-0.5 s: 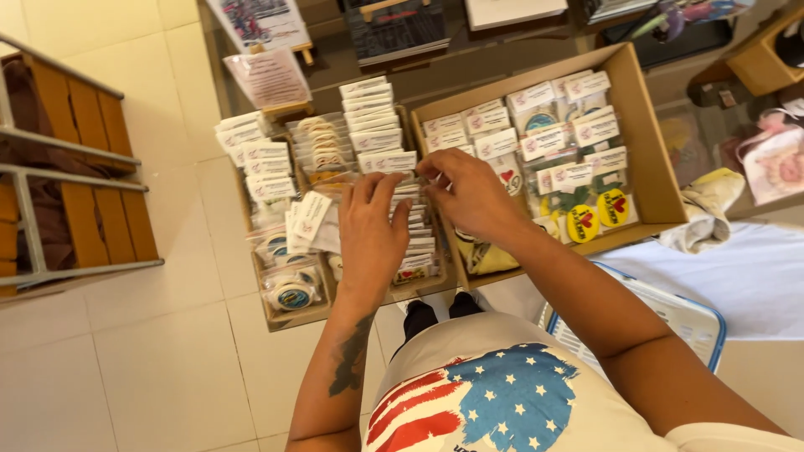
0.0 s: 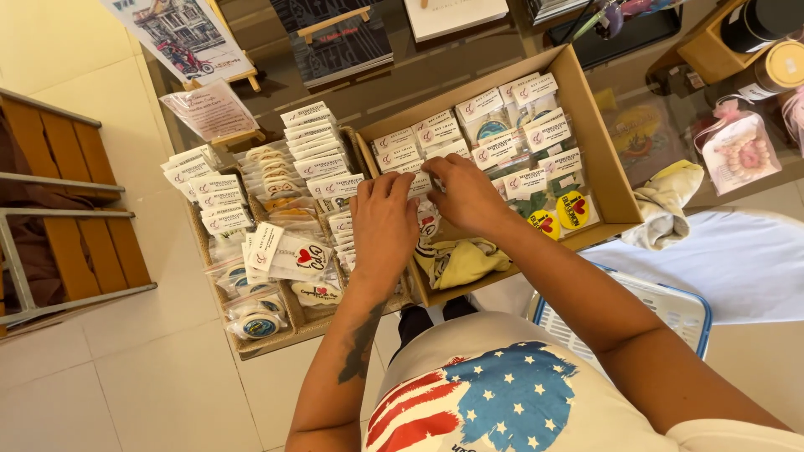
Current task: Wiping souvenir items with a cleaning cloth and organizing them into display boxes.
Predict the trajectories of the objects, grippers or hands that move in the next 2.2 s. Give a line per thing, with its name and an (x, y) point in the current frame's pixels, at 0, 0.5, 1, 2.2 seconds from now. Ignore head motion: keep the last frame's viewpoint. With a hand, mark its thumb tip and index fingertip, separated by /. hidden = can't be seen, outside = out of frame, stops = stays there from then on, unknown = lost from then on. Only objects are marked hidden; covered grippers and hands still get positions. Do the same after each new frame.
clear souvenir packet with white header card: (423, 201) (422, 205) (380, 210) (338, 220)
left hand: (414, 201)/(413, 177) (413, 204)/(413, 176) (382, 215)/(381, 192) (329, 234)/(323, 209)
right hand: (433, 194)/(426, 170) (428, 200)/(426, 187) (396, 212)/(394, 191) (362, 228)/(347, 204)

